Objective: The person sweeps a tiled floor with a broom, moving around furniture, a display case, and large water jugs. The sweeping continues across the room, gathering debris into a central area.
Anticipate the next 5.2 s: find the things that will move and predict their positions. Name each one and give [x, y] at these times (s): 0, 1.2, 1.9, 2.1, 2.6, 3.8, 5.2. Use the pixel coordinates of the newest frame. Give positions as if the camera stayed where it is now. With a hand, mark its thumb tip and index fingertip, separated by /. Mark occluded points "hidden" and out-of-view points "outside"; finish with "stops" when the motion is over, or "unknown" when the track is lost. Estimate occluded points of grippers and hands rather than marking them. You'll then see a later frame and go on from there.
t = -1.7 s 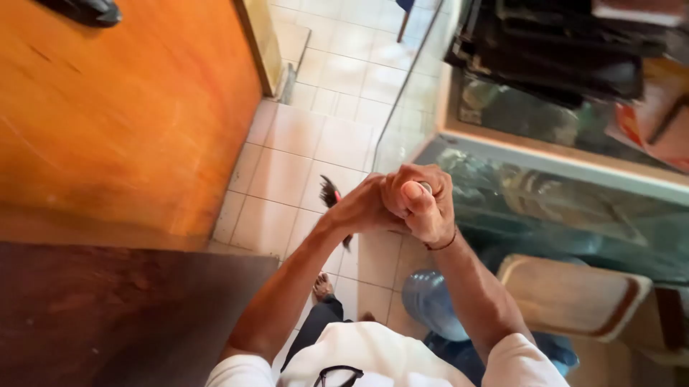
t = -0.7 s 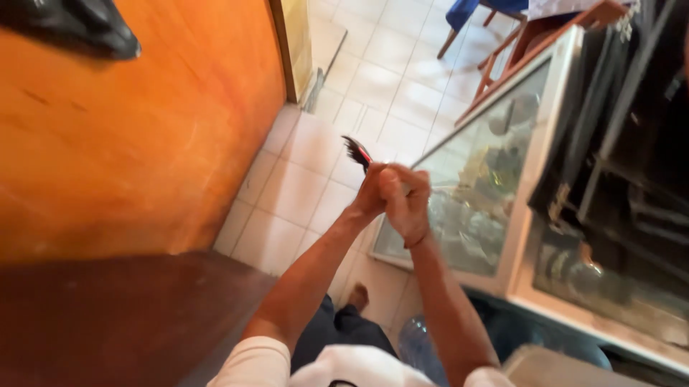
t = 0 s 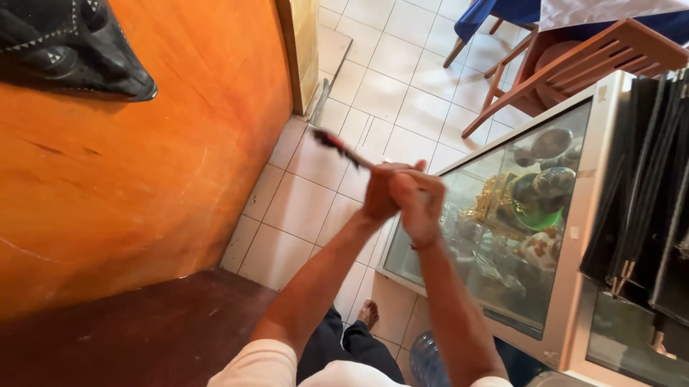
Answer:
broom with red head and black bristles: [344, 152] [284, 179] [248, 199] [241, 157] [214, 257] outside [349, 374]
left hand: [417, 186]/[410, 185] [358, 163]/[345, 168] [326, 162]/[315, 174] [306, 161]/[302, 170] [285, 208]/[276, 213] [269, 313]/[269, 321] [429, 347]/[413, 346]
right hand: [392, 168]/[389, 199] [326, 124]/[334, 154] [274, 134]/[279, 164] [258, 167]/[262, 188] [208, 232]/[226, 250] outside [412, 369]/outside

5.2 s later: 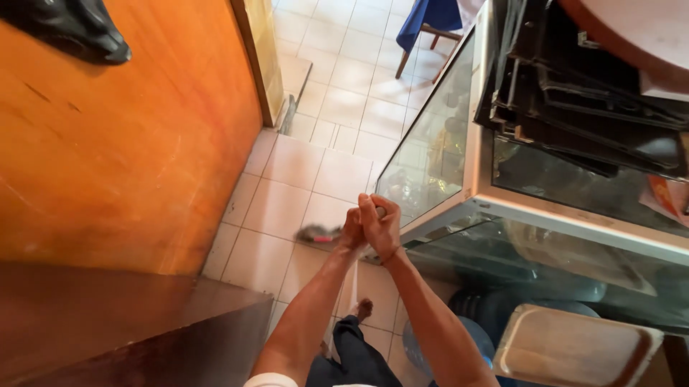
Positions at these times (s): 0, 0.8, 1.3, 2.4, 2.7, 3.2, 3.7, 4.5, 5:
broom with red head and black bristles: [324, 236] [319, 298] [362, 288] outside outside [282, 351] outside outside outside
left hand: [389, 221]/[377, 224] [373, 235]/[363, 240] [397, 259]/[390, 261] [359, 335]/[351, 342] [317, 350]/[310, 351] [327, 327]/[322, 323] [336, 316]/[337, 325] outside outside
right hand: [366, 195]/[365, 219] [352, 237]/[355, 267] [394, 290]/[402, 310] outside outside outside outside outside outside

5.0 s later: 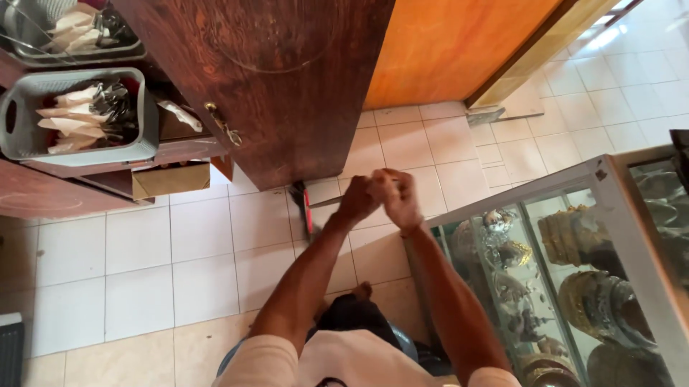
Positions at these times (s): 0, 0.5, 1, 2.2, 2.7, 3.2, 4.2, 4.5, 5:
broom with red head and black bristles: [311, 206] [338, 190] [308, 212] [289, 209] [346, 219] [362, 280] [350, 283] [260, 319] [206, 270]
left hand: [383, 193]/[374, 199] [386, 200]/[380, 204] [378, 189]/[368, 199] [354, 197]/[351, 199] [367, 236]/[363, 236] [428, 287]/[417, 289] [390, 308]/[390, 302] [337, 306]/[331, 303] [257, 266]/[256, 268]
right hand: [378, 176]/[373, 180] [346, 186]/[354, 207] [365, 157]/[366, 187] [332, 178]/[341, 203] [326, 240]/[327, 251] [434, 283]/[432, 309] [365, 320]/[354, 314] [305, 320]/[305, 325] [152, 341]/[162, 340]

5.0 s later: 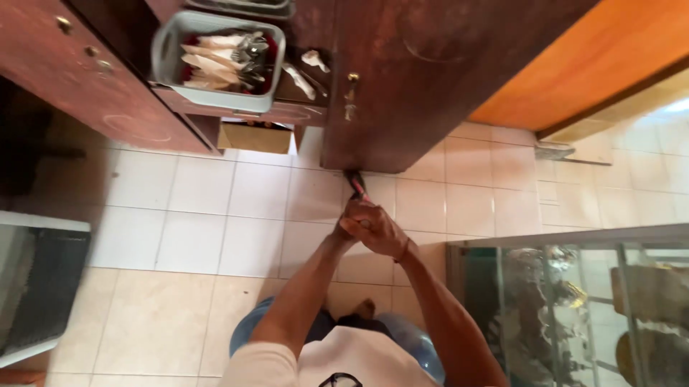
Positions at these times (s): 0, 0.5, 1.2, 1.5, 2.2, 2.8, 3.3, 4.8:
broom with red head and black bristles: [357, 186] [280, 156] [268, 154] [311, 153] [297, 199] [156, 360] outside [106, 182]
left hand: [376, 204]/[374, 205] [357, 152]/[348, 161] [354, 133]/[344, 146] [346, 162]/[342, 163] [328, 223]/[344, 219] [262, 282]/[251, 286] [208, 326]/[210, 321] [183, 147]/[182, 147]
right hand: [340, 219]/[346, 221] [324, 148]/[326, 151] [319, 110]/[325, 132] [320, 180]/[337, 187] [325, 234]/[317, 224] [212, 341]/[229, 344] [192, 379]/outside [131, 156]/[160, 160]

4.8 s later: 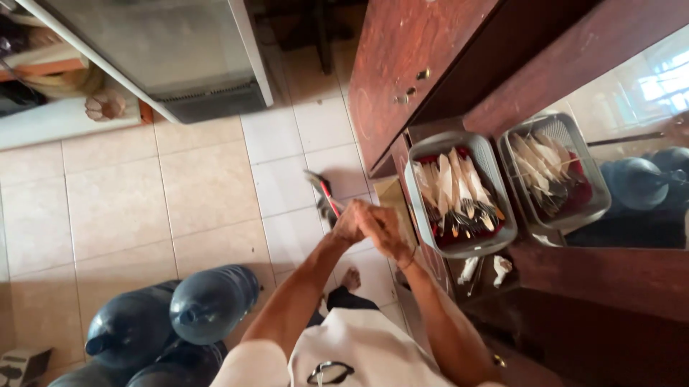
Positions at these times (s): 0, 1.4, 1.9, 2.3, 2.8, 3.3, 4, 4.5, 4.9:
broom with red head and black bristles: [327, 196] [319, 173] [265, 164] [236, 176] [274, 157] [231, 169] [224, 191] [273, 167] [228, 162]
left hand: [383, 221]/[382, 218] [359, 208]/[352, 214] [369, 188]/[356, 188] [318, 197]/[311, 198] [332, 191]/[325, 194] [331, 184]/[330, 164] [336, 190]/[330, 193] [331, 196]/[330, 199] [347, 168]/[340, 170]
right hand: [360, 214]/[368, 231] [331, 205]/[337, 217] [342, 163]/[342, 188] [276, 184]/[280, 199] [265, 177]/[265, 180] [273, 158]/[279, 178] [305, 170]/[306, 185] [293, 190]/[299, 199] [312, 135]/[317, 154]

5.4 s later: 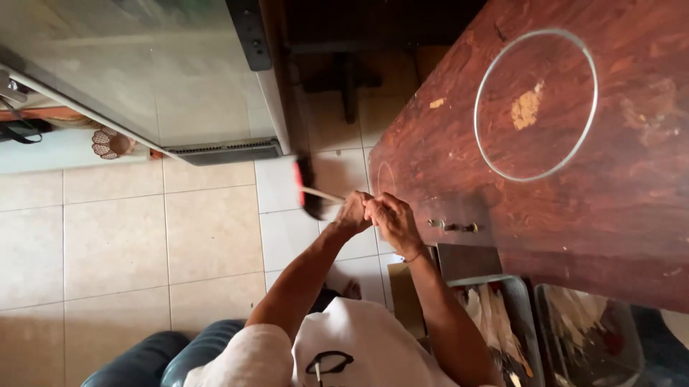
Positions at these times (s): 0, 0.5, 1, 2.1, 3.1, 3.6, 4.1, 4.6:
broom with red head and black bristles: [307, 189] [344, 150] [346, 122] [340, 94] [317, 81] [268, 215] [247, 247] [324, 144]
left hand: [378, 213]/[372, 216] [379, 176]/[386, 177] [430, 144]/[421, 143] [388, 105]/[383, 114] [357, 108]/[353, 122] [320, 211]/[317, 224] [300, 248]/[294, 257] [353, 182]/[346, 185]
right hand: [371, 205]/[369, 215] [358, 164]/[358, 167] [444, 84]/[433, 123] [381, 71]/[380, 89] [344, 68]/[344, 91] [305, 162]/[311, 192] [291, 204]/[298, 227] [349, 139]/[351, 155]

